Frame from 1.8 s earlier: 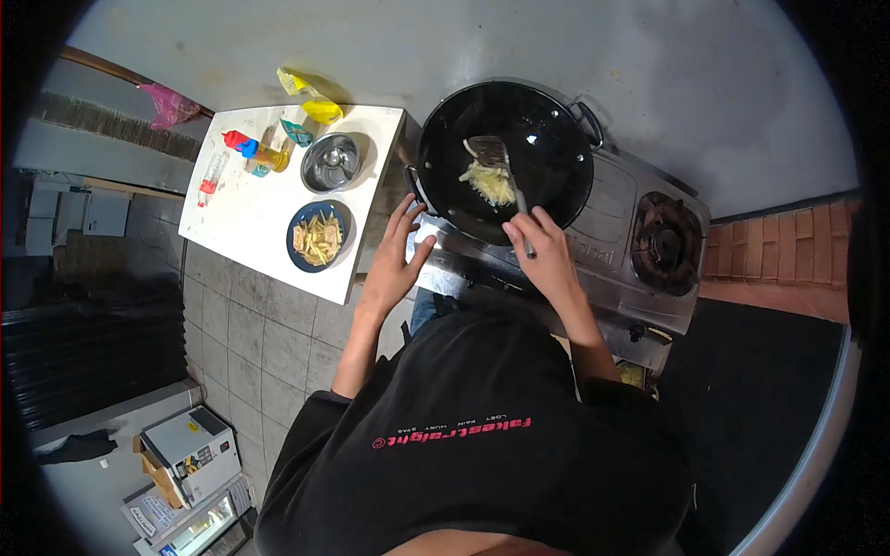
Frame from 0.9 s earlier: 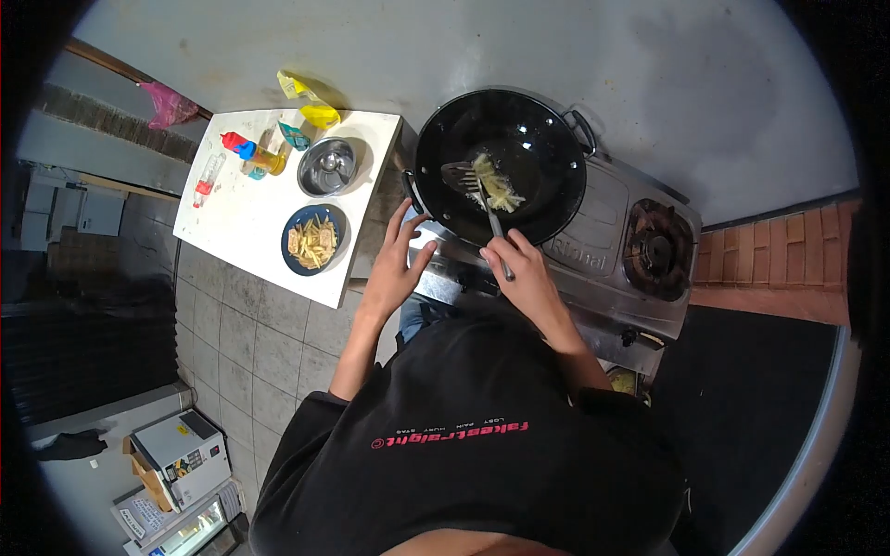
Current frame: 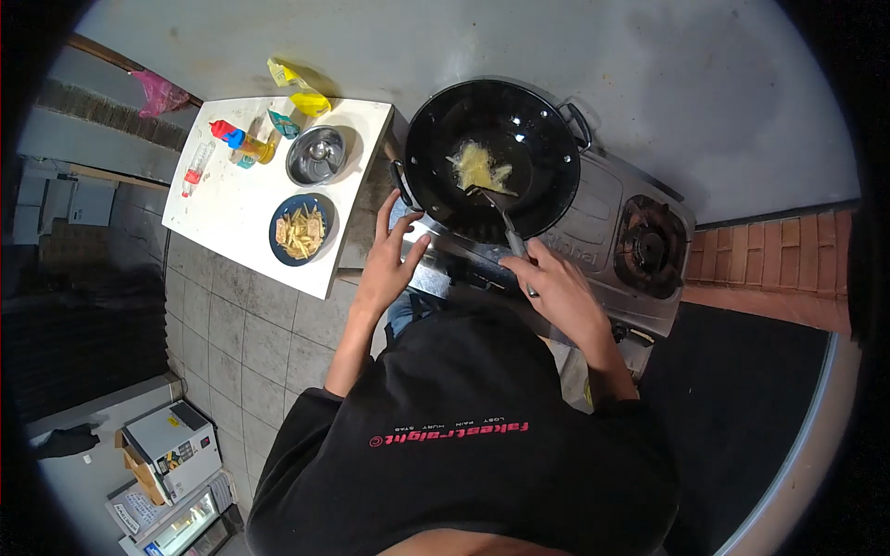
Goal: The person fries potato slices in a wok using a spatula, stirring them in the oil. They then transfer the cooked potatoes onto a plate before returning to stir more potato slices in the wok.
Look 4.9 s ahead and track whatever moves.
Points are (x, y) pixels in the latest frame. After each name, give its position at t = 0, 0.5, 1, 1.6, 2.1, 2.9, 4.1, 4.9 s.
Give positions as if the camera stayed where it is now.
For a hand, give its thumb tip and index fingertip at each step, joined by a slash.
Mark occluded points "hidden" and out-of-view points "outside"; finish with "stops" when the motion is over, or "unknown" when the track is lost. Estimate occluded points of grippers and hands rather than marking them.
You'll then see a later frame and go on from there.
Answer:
slotted metal spatula: (501, 213) (512, 176) (501, 195) (559, 163) (517, 173) (490, 189) (535, 175) (527, 169)
bunch of pale potato strips: (478, 170) (481, 175) (484, 168) (480, 173) (477, 165) (497, 175) (495, 166) (489, 173)
right hand: (529, 286)/(510, 262) (524, 217)/(518, 204) (510, 218)/(508, 209) (562, 175)/(562, 173) (530, 182)/(529, 182) (498, 218)/(498, 212) (545, 186)/(545, 185) (533, 200)/(534, 196)

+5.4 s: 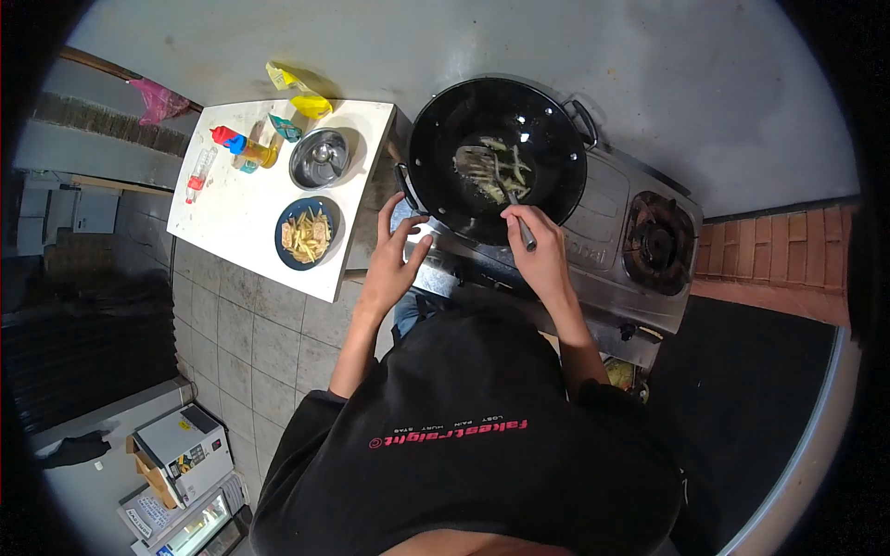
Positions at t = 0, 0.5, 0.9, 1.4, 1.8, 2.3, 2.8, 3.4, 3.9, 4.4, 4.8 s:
slotted metal spatula: (503, 192) (564, 161) (562, 157) (531, 164) (538, 164) (545, 164) (558, 160) (555, 135) (541, 166) (568, 151) (566, 133)
right hand: (511, 219)/(510, 212) (573, 185)/(572, 183) (569, 176)/(568, 175) (544, 186)/(544, 185) unknown

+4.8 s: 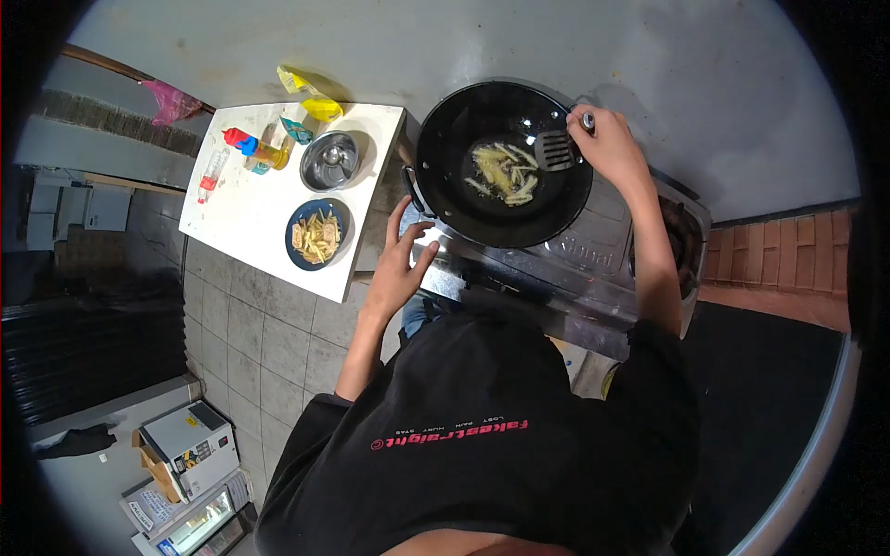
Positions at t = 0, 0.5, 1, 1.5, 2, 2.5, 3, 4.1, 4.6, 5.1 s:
slotted metal spatula: (569, 136) (532, 157) (524, 164) (533, 160) (572, 146) (532, 159) (510, 169) (555, 155) (565, 157) (540, 175)
bunch of pale potato strips: (503, 172) (493, 168) (499, 171) (494, 176) (499, 170) (489, 173) (480, 172) (501, 174) stops
right hand: (573, 116)/(579, 122) (552, 141)/(546, 153) (528, 168)/(529, 164) (545, 190)/(548, 185) (584, 121)/(588, 131) (555, 139)/(551, 151) (532, 161)/(531, 173) (572, 182)/(570, 187) (574, 184)/(571, 179) (555, 194)/(555, 189)

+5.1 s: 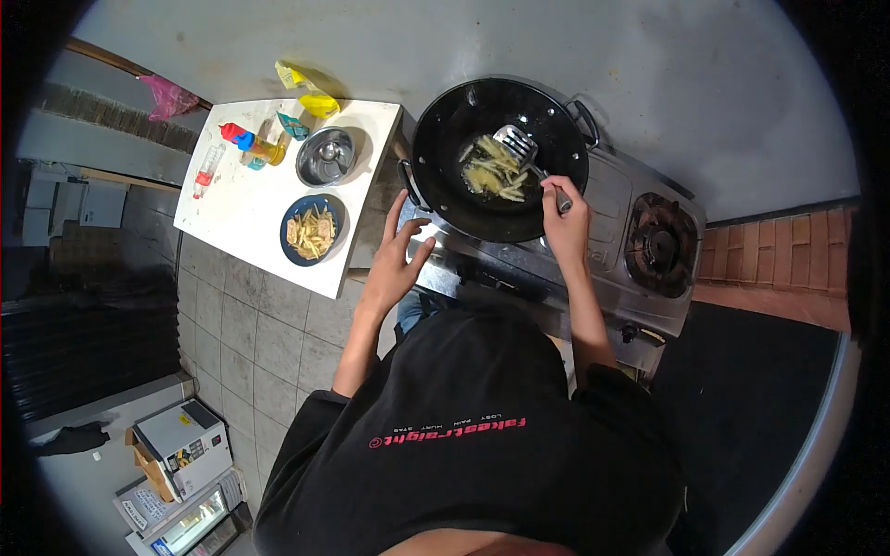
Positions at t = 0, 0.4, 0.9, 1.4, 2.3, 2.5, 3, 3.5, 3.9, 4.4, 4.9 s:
slotted metal spatula: (535, 170) (531, 174) (536, 163) (526, 145) (529, 158) (523, 164) (535, 179) (535, 160) (544, 162) (550, 172) (534, 178)
right hand: (551, 188)/(550, 183) (542, 191)/(542, 189) (537, 195)/(540, 189) (531, 189)/(531, 178) (538, 193)/(539, 186) (529, 207)/(531, 199) (553, 180)/(550, 187) (546, 174)/(550, 171) (553, 182)/(558, 181) (544, 141)/(569, 156) (527, 155)/(551, 166)

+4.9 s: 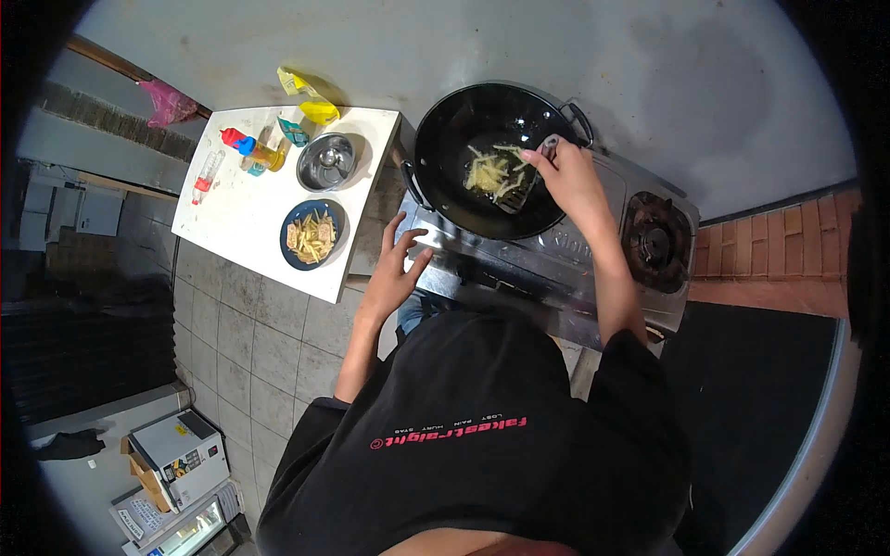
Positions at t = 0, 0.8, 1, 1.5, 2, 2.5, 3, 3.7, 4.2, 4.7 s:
slotted metal spatula: (533, 177) (523, 187) stops
left hand: (431, 251)/(425, 233) (433, 251)/(429, 233) (425, 253)/(419, 236) (400, 258)/(395, 244) (330, 277)/(334, 279) (266, 283)/(271, 287) (259, 280)/(265, 281) (249, 286)/(255, 285) stops
right hand: (527, 152)/(549, 162) (540, 204)/(545, 194) (549, 212)/(557, 207) (590, 199)/(600, 196) (336, 246)/(339, 240) (306, 257)/(314, 236) (309, 239)/(314, 233) (313, 246)/(317, 229) (306, 243)/(308, 227) (309, 236)/(312, 230)

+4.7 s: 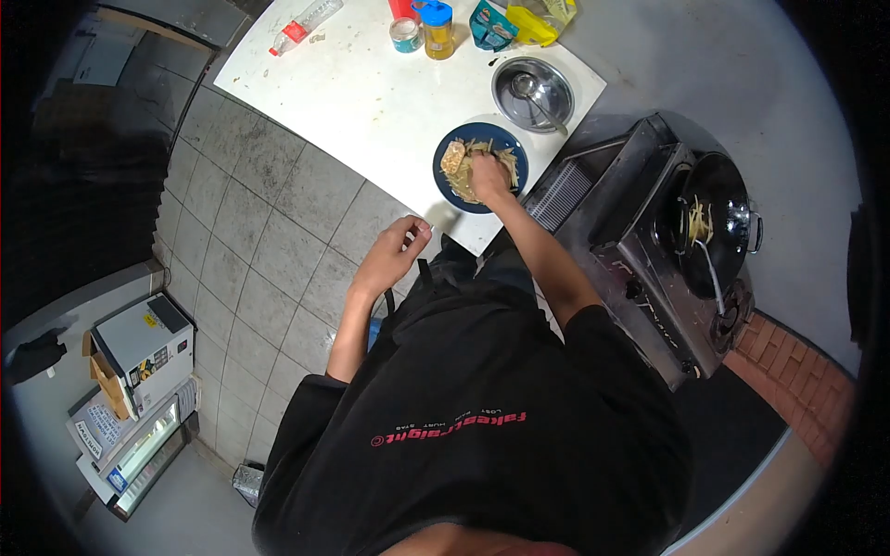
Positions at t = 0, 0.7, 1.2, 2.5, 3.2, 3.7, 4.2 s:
right hand: (477, 167)/(478, 160) (491, 155)/(486, 162) (468, 181)/(483, 170) (491, 188)/(486, 173) (494, 159)/(493, 158) (511, 150)/(508, 148) (534, 156)/(530, 156)

